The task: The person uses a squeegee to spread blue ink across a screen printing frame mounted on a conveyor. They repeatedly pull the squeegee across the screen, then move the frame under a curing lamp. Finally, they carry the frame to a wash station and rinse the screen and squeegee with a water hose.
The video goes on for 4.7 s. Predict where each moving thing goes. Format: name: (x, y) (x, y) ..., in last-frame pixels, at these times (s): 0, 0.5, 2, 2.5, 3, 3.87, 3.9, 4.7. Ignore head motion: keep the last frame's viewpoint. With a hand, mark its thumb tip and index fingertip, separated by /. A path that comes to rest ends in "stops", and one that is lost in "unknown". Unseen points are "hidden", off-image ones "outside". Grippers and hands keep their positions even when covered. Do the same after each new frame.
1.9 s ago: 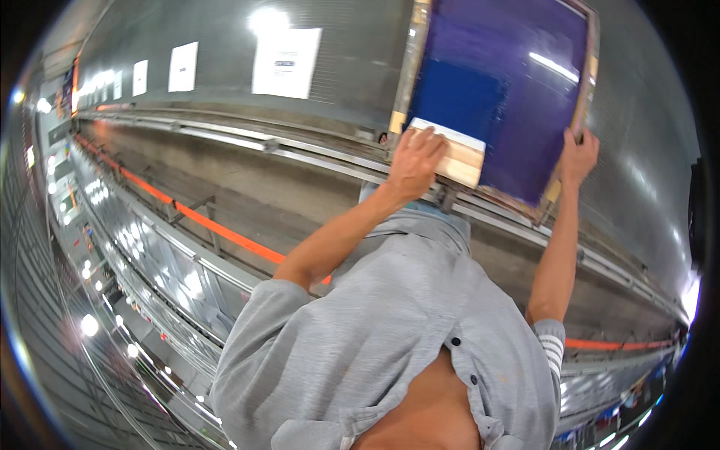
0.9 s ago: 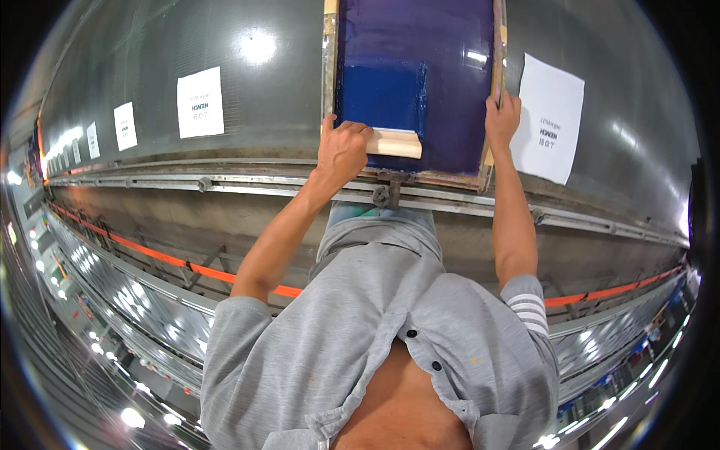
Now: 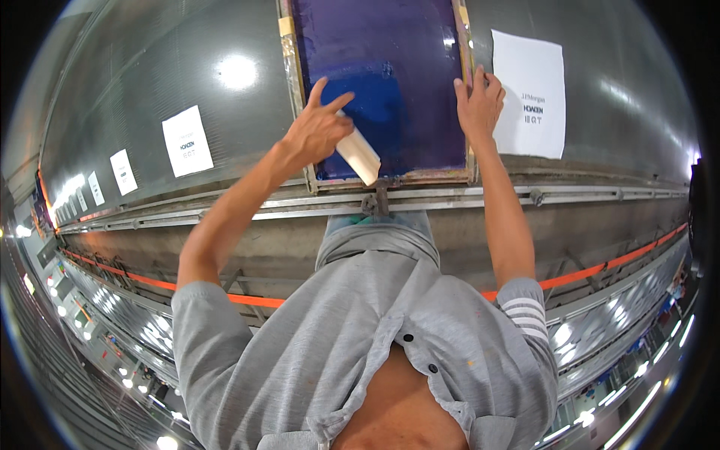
wooden screen printing frame with purple mesh: (382, 73) (382, 73) (382, 73) (393, 84) (389, 81) (211, 100) (212, 101) (222, 96)
wooden squeegee: (354, 150) (352, 67) (372, 162) (356, 81) (356, 164) (204, 178) (204, 180) (189, 181)
left hand: (336, 132)/(346, 130) (325, 72)/(334, 66) (341, 167)/(348, 158) (326, 97)/(330, 78) (337, 171)/(345, 154) (188, 191)/(193, 175) (187, 191)/(193, 176) (177, 186)/(180, 175)
right hand: (459, 82)/(476, 70) (379, 68)/(372, 63) (393, 132)/(405, 100) (471, 86)/(486, 76) (478, 79)/(492, 68) (273, 104)/(282, 91) (272, 104)/(281, 92) (259, 112)/(275, 95)

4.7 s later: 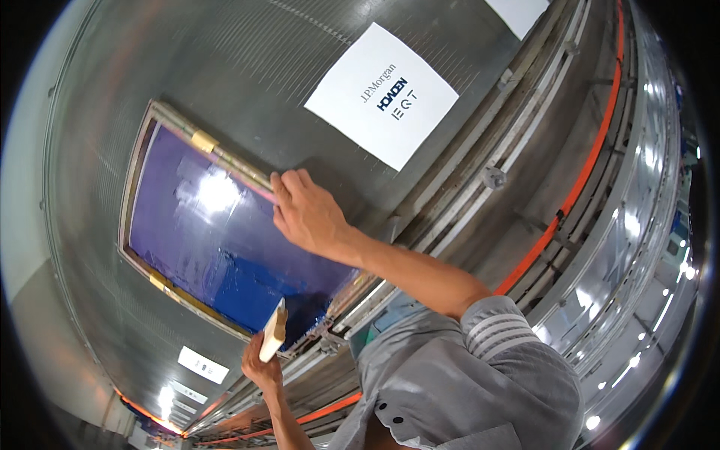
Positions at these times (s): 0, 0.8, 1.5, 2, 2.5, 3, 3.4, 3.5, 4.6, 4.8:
wooden screen printing frame with purple mesh: (225, 231) (210, 232) (214, 225) (223, 272) (223, 272) (223, 272) (223, 272) (223, 272) (220, 285) (207, 298)
wooden squeegee: (273, 332) (270, 346) (272, 343) (272, 311) (259, 307) (236, 297) (285, 323) (298, 332) (278, 327) (284, 344)
left hand: (267, 346)/(260, 335) (269, 356)/(263, 343) (270, 352)/(262, 342) (270, 327)/(263, 313) (253, 318)/(252, 306) (231, 314)/(228, 302) (279, 335)/(277, 323) (291, 343)/(287, 331) (278, 337)/(266, 327) (281, 351)/(270, 347)
right hand: (278, 211)/(278, 179) (276, 221)/(271, 188) (279, 216)/(275, 190) (244, 275)/(235, 251) (264, 298)/(262, 295) (242, 288)/(240, 284) (299, 313)/(286, 310) (315, 324)/(299, 316) (280, 167)/(269, 142) (267, 178)/(259, 153)

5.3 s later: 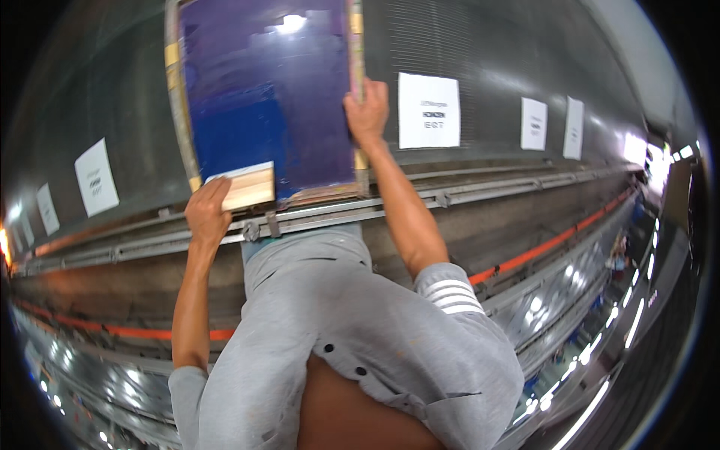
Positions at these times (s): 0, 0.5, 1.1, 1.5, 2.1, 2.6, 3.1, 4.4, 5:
wooden screen printing frame with purple mesh: (270, 90) (256, 98) (233, 114) (233, 114) (233, 114) (233, 114) (262, 109) (100, 147) (108, 135)
wooden squeegee: (241, 188) (232, 184) (226, 98) (236, 178) (227, 100) (241, 192) (229, 143) (110, 219) (108, 216)
left hand: (219, 205)/(227, 181) (209, 196)/(218, 176) (205, 126)/(212, 120) (220, 186)/(230, 172) (203, 109)/(211, 102) (218, 199)/(228, 187) (205, 157)/(213, 144) (99, 232)/(101, 215) (95, 225)/(99, 211)
right hand: (351, 96)/(362, 78) (343, 99)/(353, 83) (249, 98)/(251, 90) (265, 176)/(258, 170) (252, 98)/(248, 92) (250, 202)/(254, 161) (351, 102)/(365, 87) (166, 136)/(173, 124) (157, 140)/(164, 126)

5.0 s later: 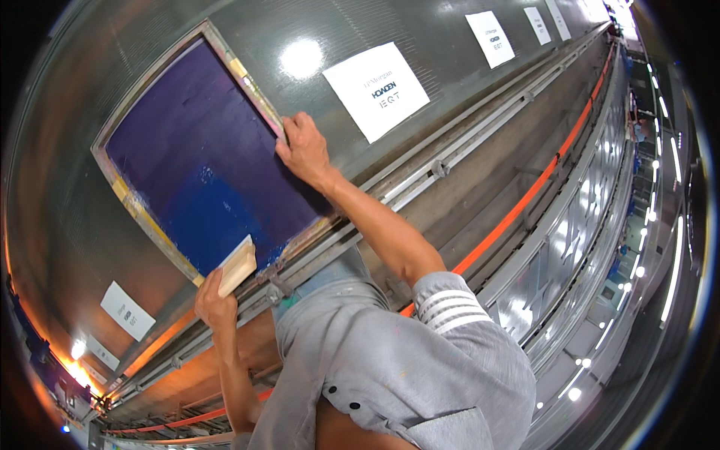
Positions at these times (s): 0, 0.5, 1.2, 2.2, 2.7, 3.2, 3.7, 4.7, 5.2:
wooden screen printing frame with purple mesh: (206, 163) (204, 159) (184, 165) (192, 164) (191, 163) (203, 175) (217, 164) (545, 155) (543, 236)
wooden squeegee: (234, 268) (221, 291) (215, 291) (213, 295) (219, 294) (251, 276) (206, 269) (505, 183) (513, 236)
left hand: (219, 289)/(217, 270) (214, 301)/(209, 286) (218, 297)/(209, 286) (214, 301)/(205, 289) (217, 300)/(208, 287) (246, 302)/(234, 279) (222, 278)/(197, 271) (509, 205)/(495, 147) (516, 244)/(513, 214)
right hand: (280, 140)/(284, 122) (275, 156)/(278, 127) (274, 156)/(276, 129) (277, 153)/(280, 127) (275, 156)/(276, 128) (289, 145)/(292, 119) (300, 123)/(307, 106) (560, 184)/(550, 173) (543, 282)/(531, 274)

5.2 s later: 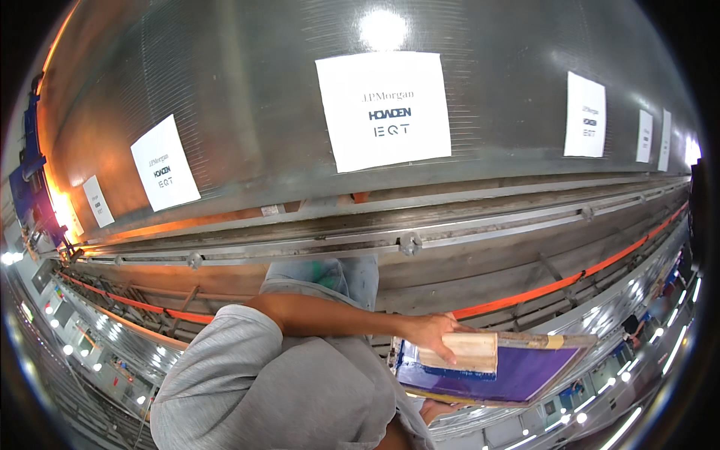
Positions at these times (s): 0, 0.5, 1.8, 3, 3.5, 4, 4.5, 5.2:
wooden screen printing frame with purple mesh: (495, 369) (490, 359) (509, 337) (492, 323) (495, 327) (494, 345) (517, 356) (505, 300)
wooden squeegee: (458, 354) (454, 344) (462, 330) (451, 329) (452, 335) (451, 329) (489, 355) (315, 379)
left hand: (450, 366)/(479, 331) (449, 350)/(467, 323) (454, 338)/(474, 305) (447, 334)/(461, 311) (445, 336)/(454, 315) (450, 332)/(457, 309) (478, 371)/(505, 317) (313, 405)/(322, 350)
right hand: (472, 398)/(470, 380) (467, 402)/(460, 387) (503, 390)/(495, 373) unknown

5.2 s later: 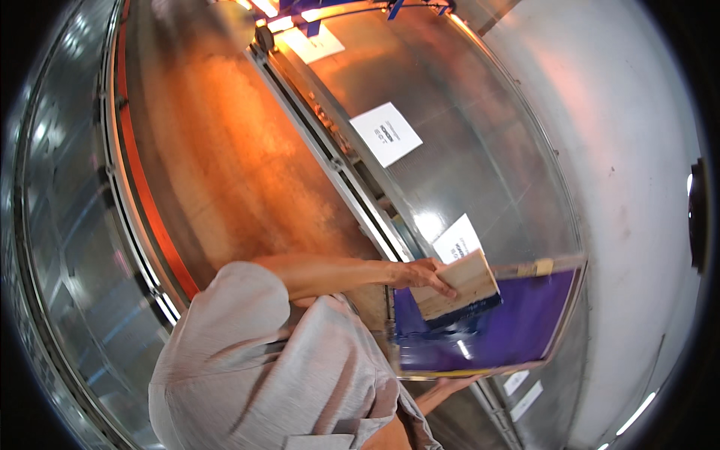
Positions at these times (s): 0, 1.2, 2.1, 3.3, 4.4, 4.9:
wooden screen printing frame with purple mesh: (486, 318) (135, 127) (232, 4) (214, 6) (190, 4) outside
wooden squeegee: (456, 289) (98, 241) (136, 82) (126, 85) (104, 106) (104, 109)
left hand: (452, 298)/(459, 283) (107, 230)/(108, 225) (132, 78)/(144, 75) (120, 85)/(134, 79) (99, 107)/(109, 97) (97, 109)/(110, 105)
right hand: (482, 373)/(480, 357) (178, 126)/(196, 92) (248, 42)/(282, 20) (232, 45)/(276, 23) (206, 42)/(246, 17) (208, 41)/(243, 18)

